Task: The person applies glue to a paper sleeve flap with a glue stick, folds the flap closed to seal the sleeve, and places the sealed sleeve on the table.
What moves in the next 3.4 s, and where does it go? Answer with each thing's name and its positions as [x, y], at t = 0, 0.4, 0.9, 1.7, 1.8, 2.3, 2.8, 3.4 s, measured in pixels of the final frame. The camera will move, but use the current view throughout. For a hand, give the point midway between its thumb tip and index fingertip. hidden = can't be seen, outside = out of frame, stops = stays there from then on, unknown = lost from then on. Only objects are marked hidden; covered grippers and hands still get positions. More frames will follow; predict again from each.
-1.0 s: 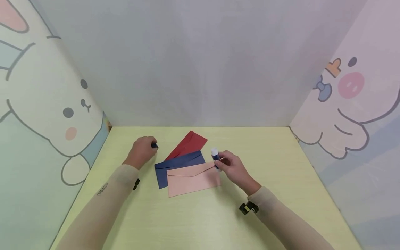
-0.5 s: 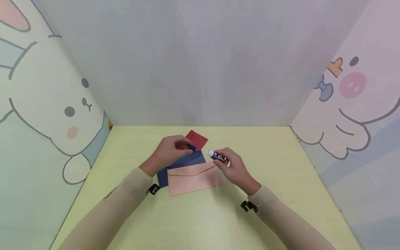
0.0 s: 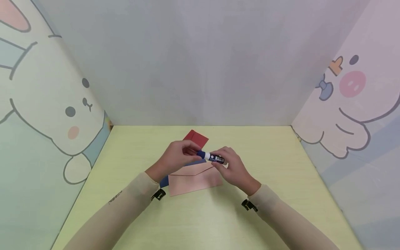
blue and white glue stick: [216, 159] [216, 159] [216, 161] [215, 160] [215, 160] [215, 160] [215, 159] [234, 156]
blue glue stick cap: [201, 154] [201, 155] [203, 159] [205, 159] [205, 159] [205, 159] [204, 158] [223, 156]
left hand: [201, 157] [201, 158] [203, 162] [206, 162] [206, 162] [206, 164] [205, 163] [172, 151]
right hand: [211, 161] [211, 161] [211, 164] [210, 163] [210, 163] [210, 164] [210, 162] [229, 158]

